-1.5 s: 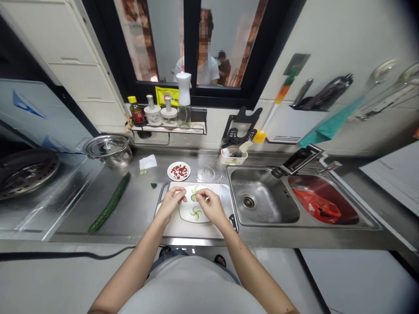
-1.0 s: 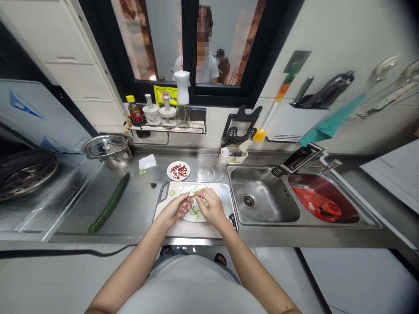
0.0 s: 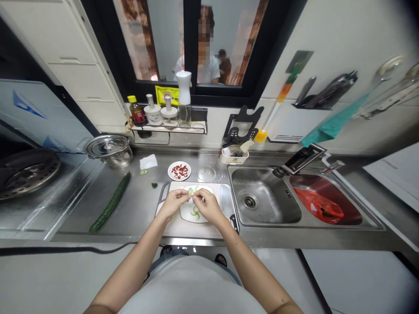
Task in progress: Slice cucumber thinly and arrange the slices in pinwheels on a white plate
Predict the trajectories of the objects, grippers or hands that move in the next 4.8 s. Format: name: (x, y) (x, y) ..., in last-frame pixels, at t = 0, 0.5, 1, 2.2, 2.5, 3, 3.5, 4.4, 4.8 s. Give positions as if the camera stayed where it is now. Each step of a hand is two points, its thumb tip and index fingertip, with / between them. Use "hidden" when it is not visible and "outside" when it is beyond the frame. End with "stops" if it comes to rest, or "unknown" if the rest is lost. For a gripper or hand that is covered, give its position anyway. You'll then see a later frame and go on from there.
left hand: (192, 196)/(190, 196) (188, 197)/(187, 199) (186, 198)/(186, 200) (186, 198)/(187, 196) (186, 198)/(187, 196) (186, 198)/(187, 196) (186, 198)/(187, 197) (173, 194)/(172, 191) (173, 194)/(173, 192)
right hand: (195, 197)/(193, 199) (192, 197)/(190, 199) (191, 199)/(190, 202) (190, 202)/(190, 202) (190, 201)/(190, 202) (191, 204)/(190, 203) (192, 204)/(191, 203) (212, 206)/(209, 202) (210, 209)/(207, 206)

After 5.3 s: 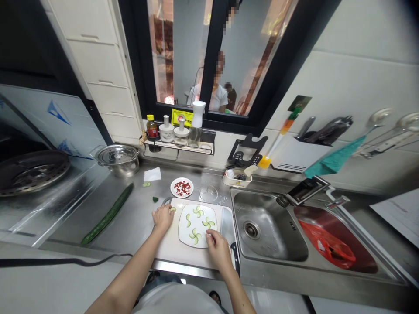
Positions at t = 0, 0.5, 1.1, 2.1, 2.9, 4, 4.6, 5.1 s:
thin cucumber slice: (173, 209) (174, 206) (188, 209) (193, 208) (191, 206) (189, 214) stops
left hand: (172, 209)/(171, 208) (174, 205)/(172, 206) (188, 209)/(185, 199) (190, 204)/(192, 202) (192, 208)/(187, 195) (187, 215)/(186, 212) (185, 219)/(186, 219) (183, 218)/(184, 219)
right hand: (209, 234)/(205, 232) (209, 234)/(206, 231) (200, 209)/(197, 204) (196, 205)/(195, 207) (193, 208)/(193, 210) (193, 213)/(192, 214) (191, 216)/(190, 218) (191, 216)/(190, 218)

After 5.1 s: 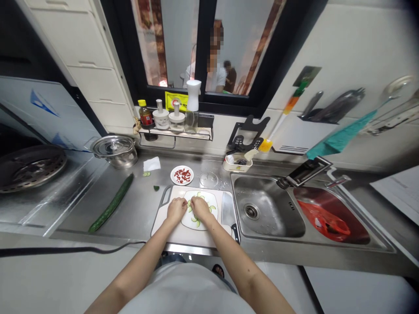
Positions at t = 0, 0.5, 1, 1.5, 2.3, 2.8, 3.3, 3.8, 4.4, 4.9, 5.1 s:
left hand: (185, 205)/(187, 205) (187, 210)/(190, 208) (186, 211)/(189, 210) (187, 210)/(189, 210) (188, 208)/(189, 209) (180, 189)/(181, 188) (174, 176)/(175, 176) (177, 175)/(177, 176) (175, 176)/(176, 175) (176, 174)/(176, 175) (181, 176)/(182, 178)
right hand: (193, 202)/(192, 204) (193, 203)/(192, 204) (195, 204)/(195, 204) (194, 205)/(194, 206) (197, 206)/(195, 204) (211, 212)/(208, 210) (212, 209)/(209, 210) (215, 207)/(212, 209) (213, 205)/(210, 206) (213, 204)/(210, 206) (213, 200)/(210, 201)

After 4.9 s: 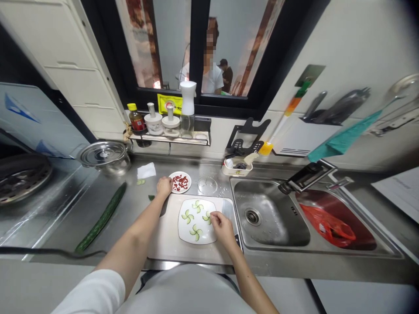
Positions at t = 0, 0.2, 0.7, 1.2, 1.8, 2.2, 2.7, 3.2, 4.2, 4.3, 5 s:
small red chili piece: (173, 181) (177, 186) (198, 205) stops
left hand: (172, 181)/(173, 182) (177, 184)/(178, 185) (197, 204)/(197, 205) (192, 203)/(194, 202) (195, 203)/(195, 203) (195, 203)/(195, 203) (196, 204)/(195, 203) (195, 204)/(195, 203) (181, 193)/(181, 194) (178, 191)/(178, 192) (178, 186)/(178, 186)
right hand: (212, 216)/(209, 217) (212, 211)/(209, 211) (202, 205)/(200, 205) (201, 205)/(201, 206) (200, 205)/(200, 206) (201, 205)/(200, 206) (201, 204)/(200, 206) (200, 204)/(200, 206) (211, 209)/(208, 211) (212, 212)/(209, 215) (212, 220)/(208, 223)

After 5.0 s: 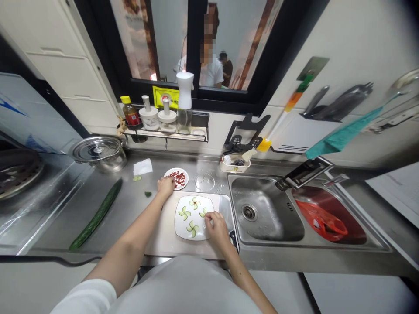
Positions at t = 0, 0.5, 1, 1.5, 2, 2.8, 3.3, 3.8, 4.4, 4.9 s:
small red chili piece: hidden hidden hidden hidden hidden hidden (172, 178) (183, 180) (201, 192) (203, 193)
left hand: (175, 183)/(175, 182) (178, 180)/(177, 177) (179, 176)/(178, 179) (171, 181)/(169, 183) (167, 181)/(167, 180) (177, 183)/(176, 183) (176, 177)/(174, 180) (186, 177)/(184, 179) (203, 191)/(200, 193) (204, 194)/(202, 195)
right hand: (208, 216)/(205, 219) (209, 215)/(206, 219) (210, 214)/(206, 216) (210, 215)/(206, 217) (210, 215)/(207, 217) (210, 214)/(207, 217) (209, 214)/(206, 217) (208, 211)/(205, 214) (204, 195)/(203, 196) (208, 196)/(207, 198)

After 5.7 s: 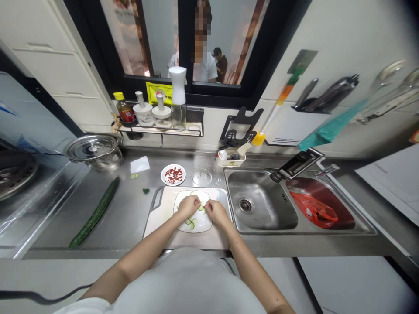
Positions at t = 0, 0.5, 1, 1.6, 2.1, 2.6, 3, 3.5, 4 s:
left hand: (199, 204)/(199, 204) (201, 205)/(200, 205) (201, 205)/(200, 205) (201, 205)/(201, 205) (201, 205)/(201, 205) (200, 203)/(200, 203) (179, 184)/(179, 184) (174, 180)/(173, 181) (178, 177)/(176, 176)

